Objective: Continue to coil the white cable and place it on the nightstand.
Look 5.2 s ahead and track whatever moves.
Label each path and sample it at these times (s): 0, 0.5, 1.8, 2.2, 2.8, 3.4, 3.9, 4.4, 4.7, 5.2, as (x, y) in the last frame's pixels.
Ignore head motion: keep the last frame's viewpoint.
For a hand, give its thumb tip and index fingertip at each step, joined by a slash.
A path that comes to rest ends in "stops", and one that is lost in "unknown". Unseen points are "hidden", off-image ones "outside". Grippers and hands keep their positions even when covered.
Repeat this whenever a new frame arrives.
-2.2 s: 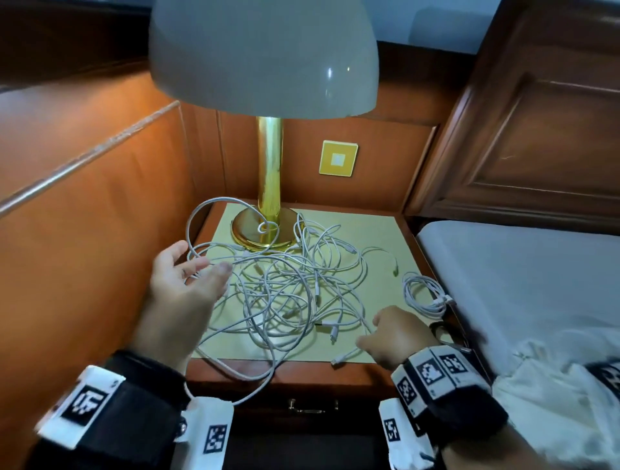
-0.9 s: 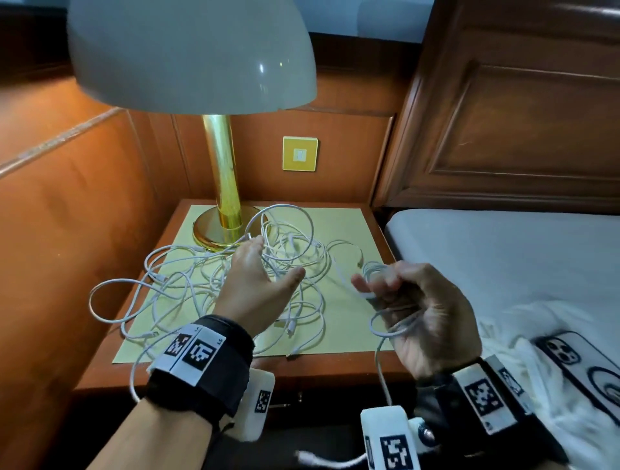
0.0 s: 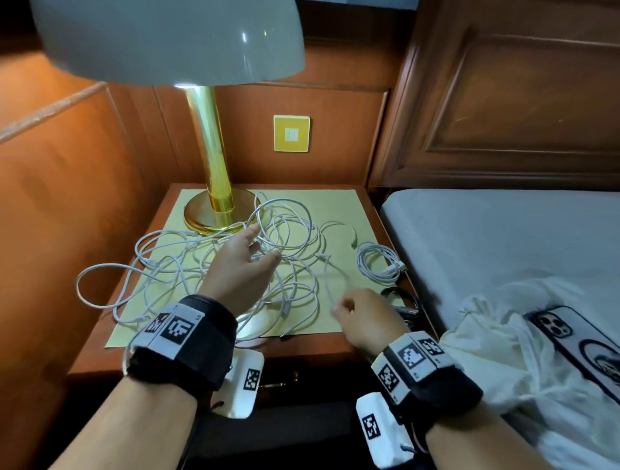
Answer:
white charging cable: (331, 296) (386, 236) (493, 403) (458, 298) (410, 246) (409, 322) (407, 333) (417, 340) (399, 322) (426, 332)
tangle of white cables: (237, 266) (221, 272) stops
left hand: (278, 247)/(258, 218) (314, 276)/(319, 238) (552, 428)/(497, 402) (457, 317)/(464, 337) (324, 245)/(306, 282) (416, 324)/(413, 326) (390, 294)/(398, 302) (413, 297)/(412, 307) (381, 279)/(388, 286) (394, 288)/(400, 293)
right hand: (332, 303)/(337, 315) (401, 260)/(409, 294) (467, 315)/(440, 328) (551, 281)/(529, 293) (533, 273)/(494, 243) (438, 316)/(415, 308) (441, 360)/(418, 311) (433, 312)/(447, 329) (429, 317)/(455, 311) (470, 300)/(450, 318)

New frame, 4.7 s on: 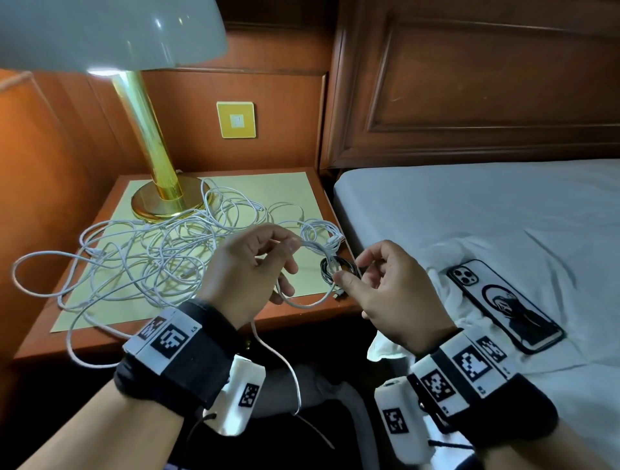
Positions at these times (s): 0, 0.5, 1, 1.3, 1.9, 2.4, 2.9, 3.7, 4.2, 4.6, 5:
white charging cable: (310, 276) (325, 279) (367, 215) (349, 272) (321, 303) (323, 284) (322, 291) (366, 229) (331, 280) (323, 290) (334, 278)
left hand: (292, 241)/(299, 246) (301, 246)/(308, 250) (268, 249)/(268, 254) (329, 277)/(328, 289) (317, 258)/(323, 265) (306, 246)/(312, 261) (315, 260)/(315, 255) (262, 242)/(269, 246) (328, 270)/(316, 262) (309, 248)/(308, 244) (331, 262)/(331, 250)
right hand: (335, 270)/(357, 262) (354, 248)/(340, 264) (408, 225)/(393, 235) (369, 251)/(355, 264) (343, 264)/(335, 292) (358, 247)/(348, 274) (342, 260)/(332, 289) (407, 226)/(397, 239) (345, 265)/(342, 285) (342, 254)/(359, 290) (353, 250)/(356, 284)

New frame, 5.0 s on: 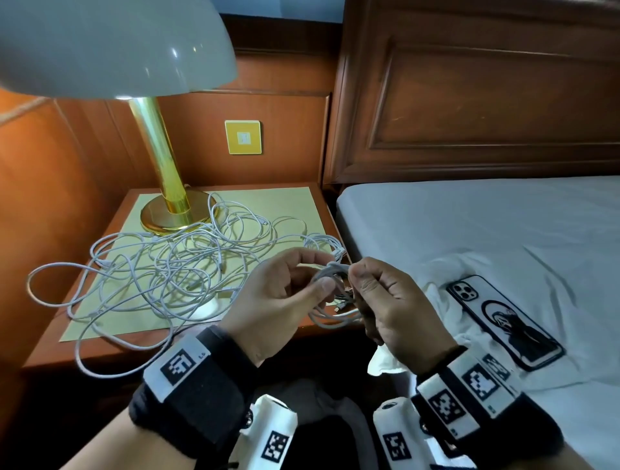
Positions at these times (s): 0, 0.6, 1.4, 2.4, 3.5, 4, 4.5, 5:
white charging cable: (334, 293) (336, 272) (330, 271) (332, 281) (338, 269) (332, 272) (332, 269) (350, 266)
left hand: (331, 277)/(332, 265) (315, 274)/(315, 257) (294, 259)/(308, 248) (347, 299)/(325, 306) (343, 296)/(352, 271) (330, 263)/(338, 253) (345, 291)/(330, 266) (336, 294)/(344, 268)
right hand: (353, 266)/(355, 298) (354, 260)/(355, 275) (364, 251)/(353, 268) (364, 246)/(350, 277) (373, 241)/(365, 276) (361, 253)/(355, 280) (360, 252)/(353, 268) (380, 242)/(369, 272)

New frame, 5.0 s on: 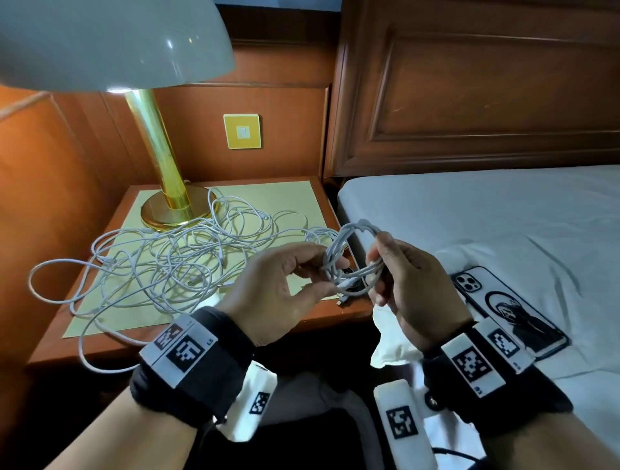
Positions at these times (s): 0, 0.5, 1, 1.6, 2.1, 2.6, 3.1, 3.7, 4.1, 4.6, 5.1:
white charging cable: (352, 258) (345, 248) (347, 247) (345, 251) (344, 247) (340, 250) (341, 256) (344, 262) (338, 255) (360, 248) (340, 212)
left hand: (337, 286)/(345, 259) (331, 282)/(330, 258) (321, 277)/(328, 261) (325, 272)/(334, 259) (316, 267)/(328, 264) (309, 264)/(323, 262) (315, 271)/(326, 259) (328, 264)/(339, 253) (324, 261)/(318, 255) (265, 278)/(269, 276) (284, 253)/(298, 248)
right hand: (382, 233)/(371, 264) (374, 238)/(358, 257) (378, 240)/(369, 253) (371, 240)/(363, 261) (367, 242)/(368, 258) (359, 247)/(361, 265) (360, 257)/(355, 275) (357, 254)/(357, 277) (358, 252)/(354, 267) (372, 249)/(370, 267) (350, 201)/(351, 201)

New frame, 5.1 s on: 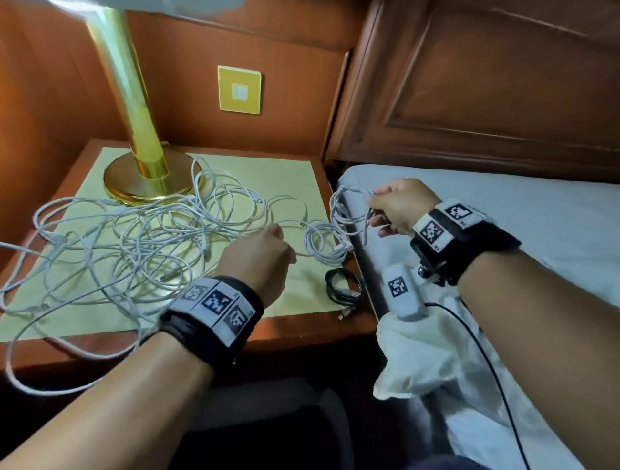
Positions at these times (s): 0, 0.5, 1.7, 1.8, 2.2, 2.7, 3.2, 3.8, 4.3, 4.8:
white charging cable: (351, 209) (329, 192) hidden hidden hidden (317, 202) stops
white charging cable: hidden (240, 183) (209, 175) (194, 172) (144, 166) (48, 241) (48, 276) (262, 190) (180, 277) (148, 314)
tangle of white cables: (150, 250) (150, 250) (187, 249) (185, 249) (171, 249) (163, 247) stops
left hand: (284, 256)/(301, 250) (253, 187)/(243, 176) (200, 164)/(192, 167) (174, 158)/(164, 157) (110, 165)/(108, 155) (41, 271)/(62, 271) (60, 330)/(43, 290) (155, 244)/(150, 235) (120, 230)/(123, 226) (145, 232)/(131, 222)
right hand: (368, 201)/(368, 201) (343, 185)/(343, 191) (275, 204)/(278, 206) (273, 208)/(274, 212) (235, 179)/(229, 177) (153, 359)/(147, 220) (118, 272)/(128, 199) (255, 174)/(231, 208) (178, 256)/(201, 252) (149, 299)/(153, 316)

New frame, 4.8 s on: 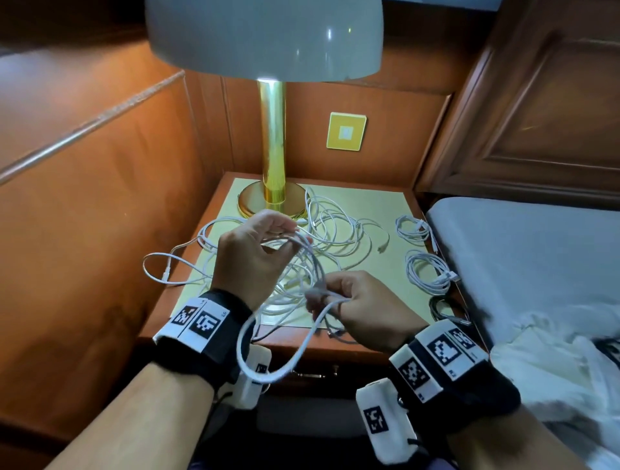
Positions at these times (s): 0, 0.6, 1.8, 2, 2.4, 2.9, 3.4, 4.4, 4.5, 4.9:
white charging cable: (302, 305) (405, 242) (370, 249) (380, 260) outside outside outside outside outside outside
left hand: (303, 241)/(294, 232) (266, 231)/(268, 235) (297, 240)/(295, 241) (286, 246)/(290, 251) outside/(195, 447) outside (336, 462)/outside outside outside outside
right hand: (305, 293)/(309, 307) (422, 228)/(409, 218) (337, 254)/(332, 275) (347, 272)/(346, 306) outside outside outside outside outside outside

